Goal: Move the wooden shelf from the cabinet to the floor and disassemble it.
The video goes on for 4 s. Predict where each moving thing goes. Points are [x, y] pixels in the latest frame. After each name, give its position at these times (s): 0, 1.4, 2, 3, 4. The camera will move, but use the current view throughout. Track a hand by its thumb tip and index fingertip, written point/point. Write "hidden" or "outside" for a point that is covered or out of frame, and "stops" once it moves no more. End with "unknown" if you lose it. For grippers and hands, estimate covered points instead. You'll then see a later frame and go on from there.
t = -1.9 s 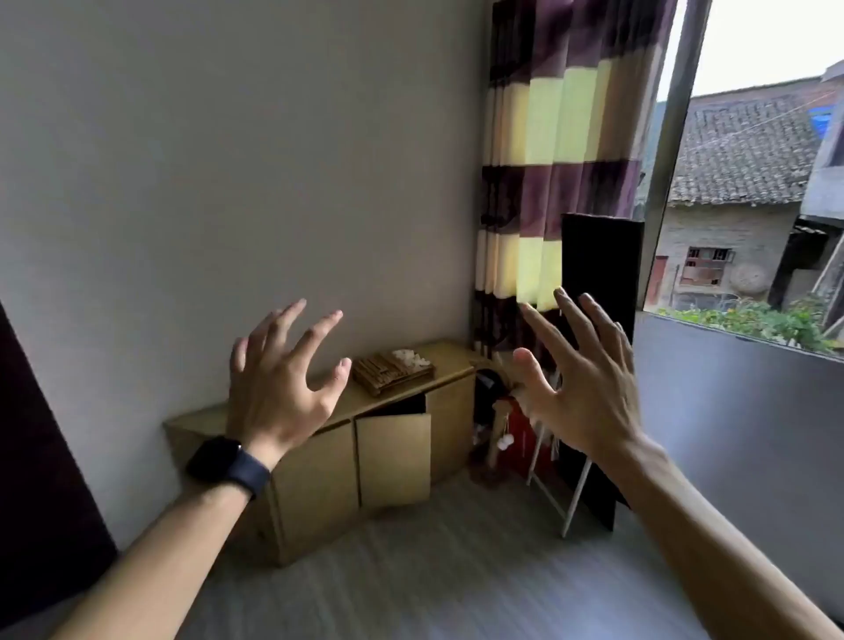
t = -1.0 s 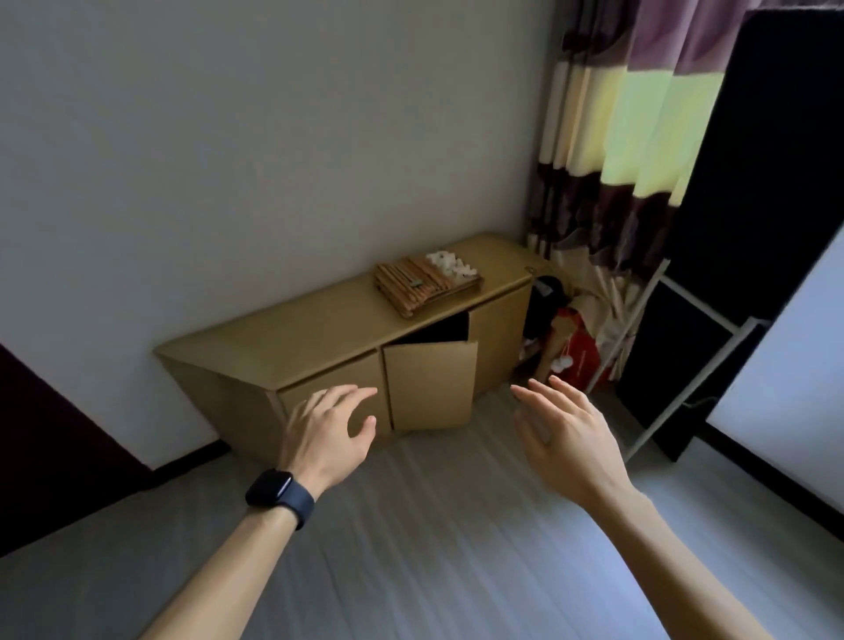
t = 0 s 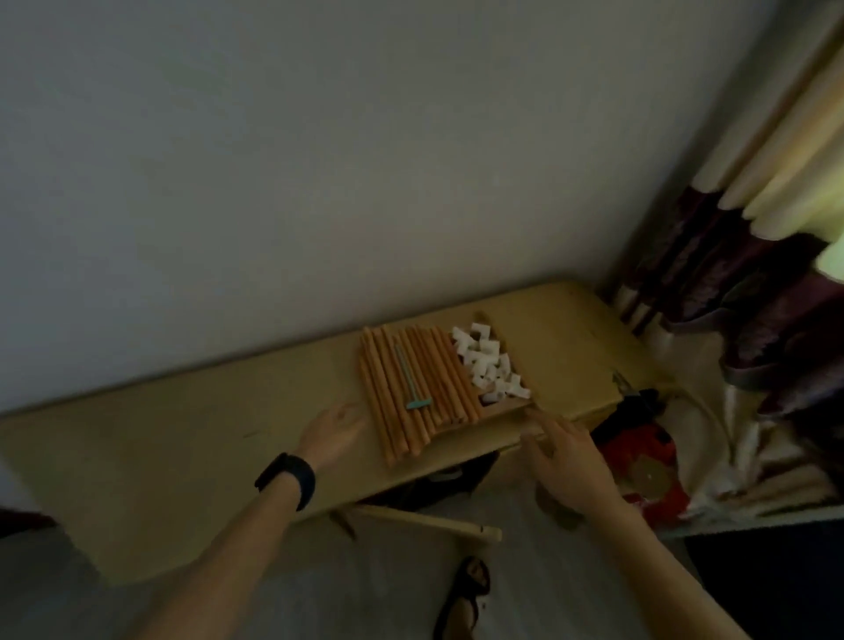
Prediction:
wooden slatted shelf panels: [442, 389] [565, 440] outside hidden hidden
small teal mallet: [411, 380] [525, 398] outside hidden hidden
bunch of white plastic connectors: hidden [631, 514] outside hidden hidden
bundle of wooden rods: [382, 396] [497, 390] outside hidden hidden
bundle of wooden rods: [451, 376] [574, 428] outside hidden hidden
bundle of wooden rods: [415, 385] [534, 408] outside hidden hidden
left hand: [371, 413]/[361, 399] [497, 355]/[487, 372] outside unknown
right hand: [525, 436]/[522, 411] [676, 470]/[660, 488] outside unknown

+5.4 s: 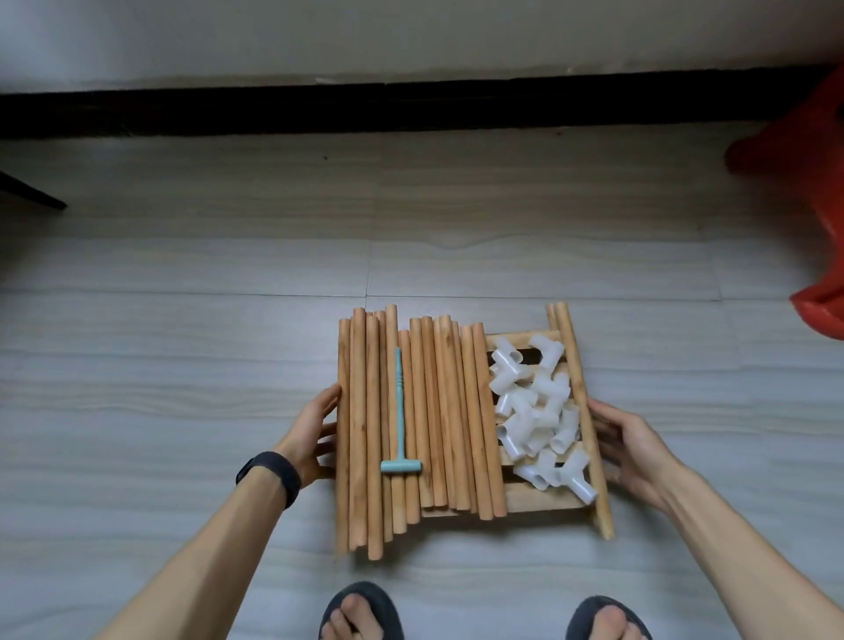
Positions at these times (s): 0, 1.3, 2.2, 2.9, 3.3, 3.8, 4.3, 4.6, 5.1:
wooden slatted shelf panels: [468, 422] [460, 384] stops
small teal mallet: [400, 420] [398, 373] [468, 354] [683, 500] [674, 476] [673, 461] [673, 444] [672, 433] [672, 433]
bunch of white plastic connectors: hidden hidden hidden [532, 353] [532, 353] [532, 353] [532, 354] [536, 353] [557, 359]
bunch of white plastic connectors: [559, 474] [543, 429] stops
bundle of wooden rods: [365, 429] [369, 374] stops
bundle of wooden rods: [472, 417] [482, 377] stops
bundle of wooden rods: [417, 422] [419, 365] stops
left hand: [343, 382]/[350, 398] [347, 374]/[332, 357] [372, 401]/[364, 359] [500, 430]/[498, 372] [502, 432]/[495, 373] [540, 407]/[525, 309] [520, 382]/[521, 337] [529, 379]/[521, 331] [522, 368]/[516, 332]
right hand: [582, 403]/[563, 414] [563, 379]/[579, 369] [503, 408]/[479, 386] [692, 584]/[676, 551] [685, 531]/[669, 494] [543, 359]/[542, 312] [533, 353]/[525, 330] [535, 356]/[530, 335] [552, 362]/[552, 348]

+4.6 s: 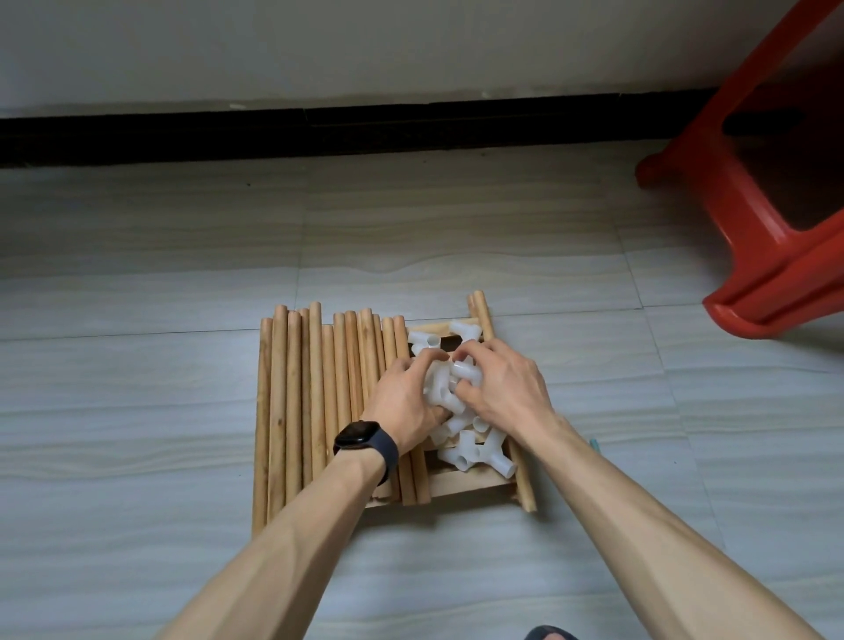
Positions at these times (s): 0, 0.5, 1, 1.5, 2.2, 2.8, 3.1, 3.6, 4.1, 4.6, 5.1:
bunch of white plastic connectors: [439, 384] [433, 381] [431, 369] [429, 355] [568, 379] [577, 381] stops
bunch of white plastic connectors: [466, 375] [485, 379] [495, 385] [502, 376] [615, 380] [628, 375] stops
bunch of white plastic connectors: [479, 454] [479, 454] [479, 454] [479, 454] [479, 454] [479, 454] [479, 454] [479, 454] [460, 451] [468, 452] [468, 450]
left hand: [456, 403]/[446, 354] [447, 393]/[439, 356] [447, 381]/[438, 346] [444, 371]/[433, 333] [547, 389]/[556, 356] [549, 366]/[567, 322] [432, 392]/[428, 324] [443, 442]/[444, 363] [445, 431]/[441, 376] [450, 432]/[441, 383] [447, 436]/[443, 388]
right hand: [461, 379]/[456, 357] [478, 384]/[478, 370] [495, 386]/[483, 385] [509, 385]/[492, 381] [597, 385]/[608, 361] [632, 393]/[645, 347] [526, 393]/[535, 349] [449, 465]/[465, 387] [456, 449]/[454, 382] [471, 450]/[456, 396] [470, 443]/[460, 396]

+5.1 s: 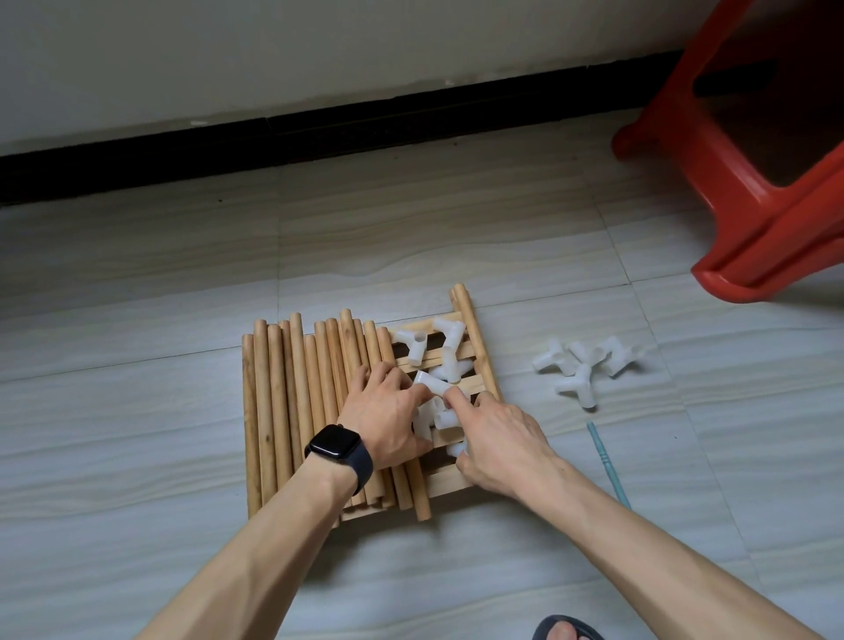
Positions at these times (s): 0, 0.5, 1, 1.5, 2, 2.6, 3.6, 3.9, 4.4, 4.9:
bunch of white plastic connectors: [431, 404] [467, 392] [579, 408] [594, 424] [590, 430] hidden [598, 422] stops
bunch of white plastic connectors: [460, 447] [559, 411] [641, 426] [634, 406] [638, 404] [644, 413] stops
white plastic connector: [411, 344] [411, 344] [411, 344] [411, 344] [411, 344] [411, 344] [415, 347] [414, 346] [400, 335] [516, 299]
bunch of white plastic connectors: [451, 350] [451, 350] [451, 350] [451, 350] [451, 350] [451, 350] [443, 341] [441, 347] [442, 351] [622, 292]
left hand: [437, 435]/[430, 386] [488, 421]/[468, 370] [578, 444]/[564, 414] [569, 440]/[583, 396] [572, 436]/[577, 393] [430, 345]/[419, 287] [423, 359]/[416, 318] [429, 354]/[414, 325] [420, 343]/[401, 314] [536, 305]/[518, 279]
right hand: [460, 440]/[446, 393] [545, 407]/[568, 359] [631, 429]/[656, 397] [618, 411]/[638, 359] [634, 411]/[636, 388] [546, 363]/[550, 328] [426, 367]/[435, 333] [436, 361]/[436, 338] [429, 356]/[436, 335] [599, 296]/[640, 280]

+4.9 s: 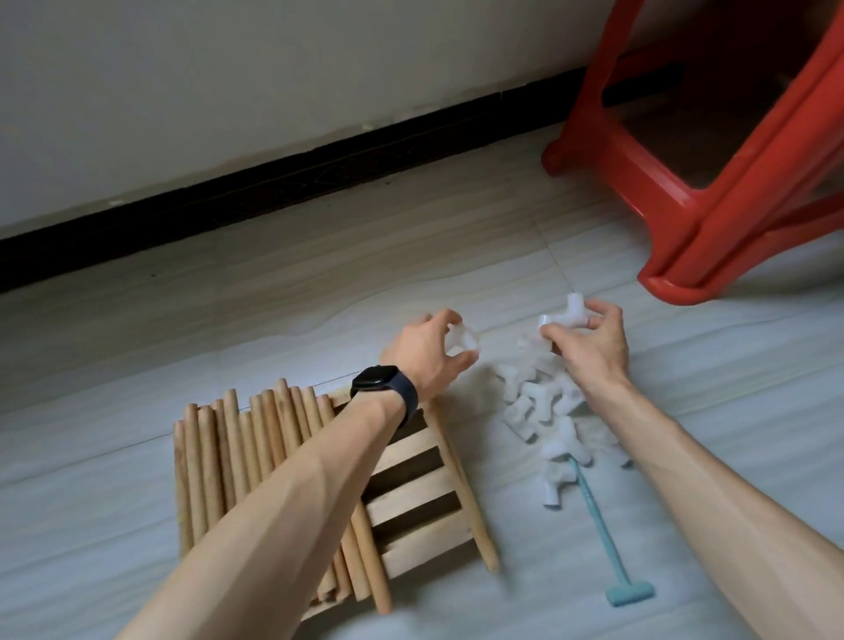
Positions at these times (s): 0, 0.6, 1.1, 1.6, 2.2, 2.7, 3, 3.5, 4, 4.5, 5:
white plastic connector: [460, 339] [511, 356] [524, 364] [522, 355] [522, 355] hidden hidden hidden hidden hidden hidden
bunch of white plastic connectors: [564, 318] [557, 328] [556, 336] [545, 338] [531, 355] hidden hidden hidden hidden hidden hidden
bundle of wooden rods: [214, 495] [214, 495] [214, 495] [214, 495] [214, 495] [198, 552] [193, 557] [209, 554] [213, 543] [222, 535] [224, 534]
bundle of wooden rods: [320, 462] [320, 462] [320, 462] [320, 462] [320, 462] [323, 497] [326, 502] [346, 487] [349, 485] [355, 488] [358, 494]
left hand: [477, 346]/[458, 319] [525, 378]/[498, 330] [525, 394]/[524, 339] [519, 396]/[520, 343] [203, 515]/[181, 470] [216, 523]/[196, 510] [219, 523]/[199, 514] [232, 511]/[204, 504] [244, 505]/[214, 500] [247, 499]/[222, 482] [251, 486]/[234, 492]
right hand: [542, 325]/[581, 301] [539, 334]/[574, 296] [552, 335]/[577, 306] [551, 329]/[550, 305] [331, 448]/[356, 403] [283, 489]/[318, 457] [283, 490]/[323, 448] [320, 474]/[356, 428] [319, 481]/[353, 433] [329, 476]/[347, 436] [326, 487]/[350, 429]

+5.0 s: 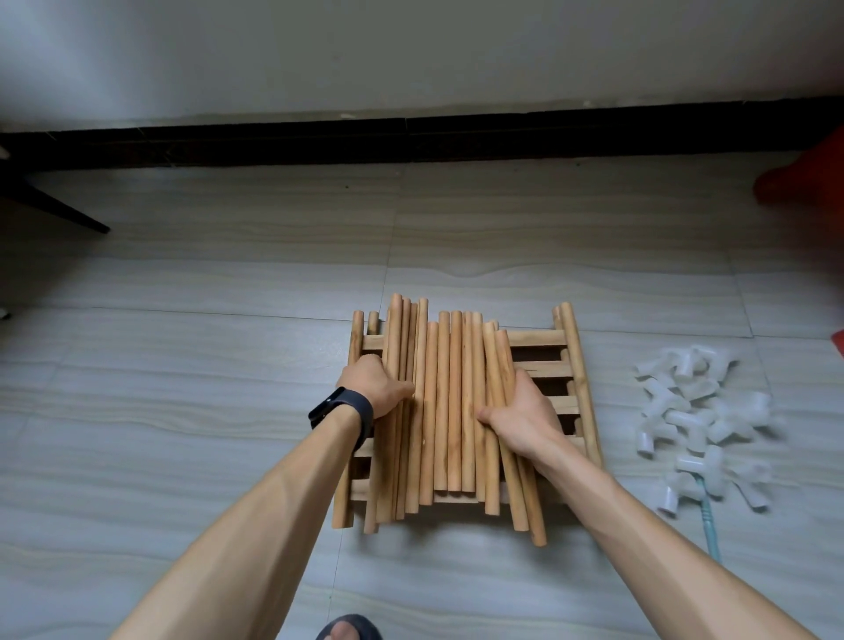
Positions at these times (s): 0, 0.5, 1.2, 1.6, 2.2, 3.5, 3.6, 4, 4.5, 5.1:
bundle of wooden rods: [393, 406] [381, 404] [242, 443] [211, 476] [220, 499] [207, 475] stops
bundle of wooden rods: [501, 422] [502, 425] [459, 414] [384, 429] [301, 469] [268, 469] [264, 469] [265, 466] [256, 458] [256, 458]
left hand: [410, 381]/[394, 380] [406, 385]/[387, 368] [272, 417]/[255, 385] [234, 446]/[218, 412] [234, 471]/[208, 446] [211, 443]/[199, 414] [211, 444]/[205, 416] [210, 451]/[210, 422] [308, 389]/[287, 350] [424, 395]/[404, 359]
right hand: [474, 406]/[500, 368] [474, 406]/[496, 376] [416, 397]/[433, 353] [335, 425]/[351, 380] [264, 453]/[288, 429] [273, 456]/[297, 429] [265, 462]/[289, 431] [245, 500]/[245, 445] [369, 378]/[390, 344] [447, 384]/[468, 375]

